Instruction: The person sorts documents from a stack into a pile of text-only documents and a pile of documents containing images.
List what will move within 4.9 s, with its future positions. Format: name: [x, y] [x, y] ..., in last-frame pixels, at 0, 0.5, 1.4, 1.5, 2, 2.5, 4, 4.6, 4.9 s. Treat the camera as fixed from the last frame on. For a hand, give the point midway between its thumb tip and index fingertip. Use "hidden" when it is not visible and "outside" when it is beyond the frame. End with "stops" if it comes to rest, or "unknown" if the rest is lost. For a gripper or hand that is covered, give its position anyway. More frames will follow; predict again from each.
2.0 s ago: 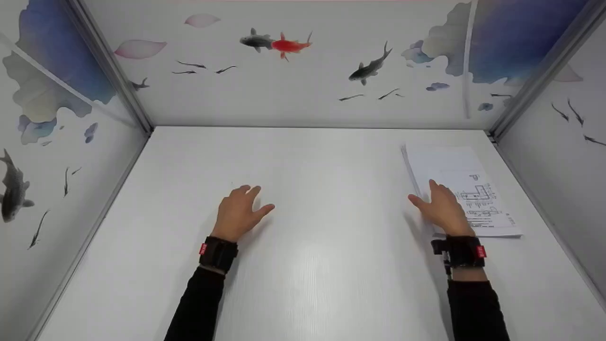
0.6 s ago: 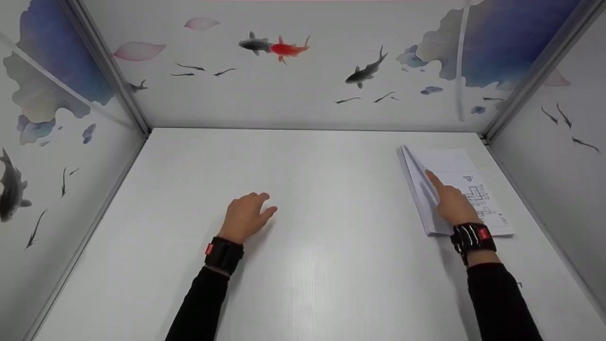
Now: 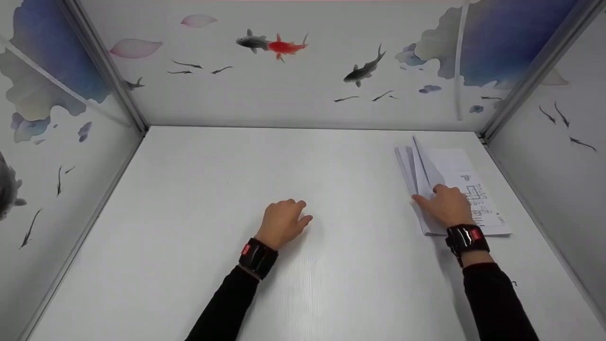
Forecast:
document with small technical drawing: [456, 187] [460, 186] [406, 176] [393, 175] [367, 176] [332, 179] [268, 180] [249, 188] [246, 187]
left hand: [312, 213] [337, 217] [372, 182] [372, 177] [355, 172] [314, 170] [235, 185] [221, 193] [219, 200]
right hand: [427, 196] [441, 186] [395, 188] [386, 190] [357, 197] [369, 181] [302, 187] [285, 192] [282, 198]

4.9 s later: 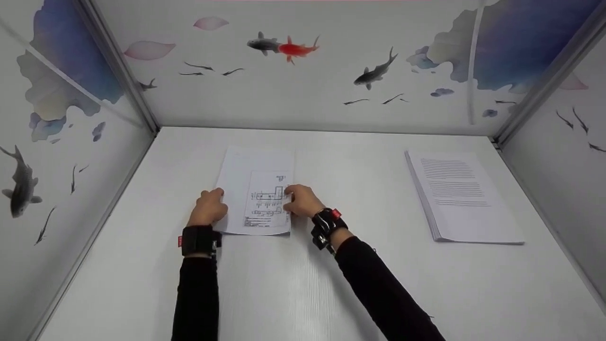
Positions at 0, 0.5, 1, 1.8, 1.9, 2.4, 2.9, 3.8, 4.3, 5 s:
text document with two paragraphs: [462, 193] [462, 193] [462, 193] [462, 193] [462, 193] [462, 193] [462, 193] [465, 193] [463, 191] [424, 187]
left hand: [227, 201] [234, 205] [246, 190] [279, 191] [284, 190] [313, 193] [326, 196] [345, 197] [359, 202] [391, 196]
right hand: [290, 201] [290, 204] [300, 197] [388, 189] [401, 190] [433, 207] [437, 203] [452, 199] [458, 188] [426, 184]

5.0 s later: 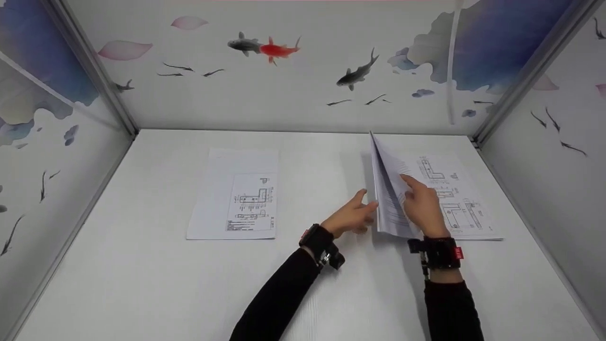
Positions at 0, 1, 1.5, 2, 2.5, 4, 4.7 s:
text document with two paragraphs: [405, 187] [371, 185] [344, 174] [330, 174] [325, 186] [332, 193] [332, 193]
left hand: [375, 196] [352, 182] [321, 182] [292, 169] [291, 170] [308, 214] [306, 210]
right hand: [408, 184] [355, 201] [349, 198] [373, 182] [365, 191] [366, 207] [373, 213]

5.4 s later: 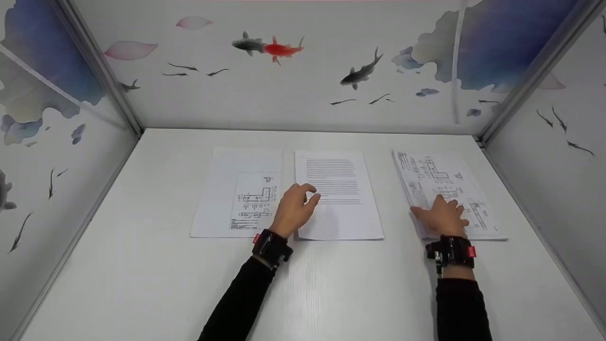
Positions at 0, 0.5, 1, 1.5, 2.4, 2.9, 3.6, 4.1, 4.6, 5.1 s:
technical drawing document with red stamp: [448, 192] [448, 192] [448, 192] [448, 192] [449, 192] [453, 193] [459, 195] [455, 193] [436, 180] [395, 165]
left hand: [322, 194] [326, 196] [327, 199] [331, 202] [335, 204] [340, 208] [341, 210] [341, 211] [341, 210] [343, 202]
right hand: [424, 208] [422, 213] [425, 208] [424, 213] [427, 205] [448, 195] [437, 200] [442, 200] [428, 187] [401, 184]

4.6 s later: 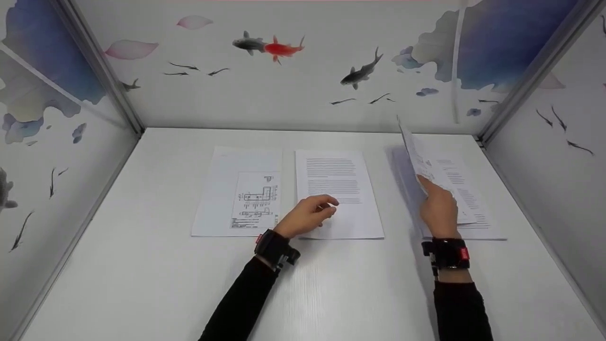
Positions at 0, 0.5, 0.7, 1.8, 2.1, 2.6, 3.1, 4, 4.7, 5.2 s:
technical drawing document with red stamp: [437, 179] [395, 164] [379, 162] [305, 155] [307, 157] [294, 167] [270, 168] [242, 191] stops
left hand: [341, 209] [343, 201] [340, 191] [293, 164] [282, 160] [269, 164] [243, 180] [210, 200] [213, 203] [217, 197]
right hand: [428, 187] [401, 183] [385, 185] [314, 186] [350, 169] [337, 176] [311, 174] [277, 202] [273, 207] [286, 197]

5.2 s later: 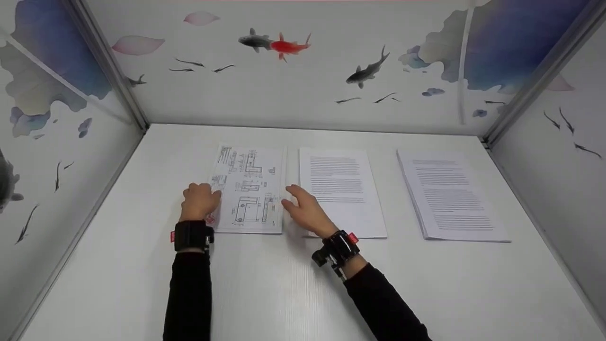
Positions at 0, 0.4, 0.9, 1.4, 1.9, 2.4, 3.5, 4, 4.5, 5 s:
full-page text document: [452, 192] [452, 192] [452, 192] [452, 192] [452, 192] [453, 193] [455, 192] [452, 187] [424, 174] [374, 169]
left hand: [220, 194] [232, 178] [259, 175] [276, 178] [298, 179] [310, 181] [315, 186] [321, 189] [333, 182] [345, 179]
right hand: [289, 195] [330, 186] [410, 190] [421, 208] [428, 202] [429, 198] [437, 194] [432, 187] [408, 180] [367, 187]

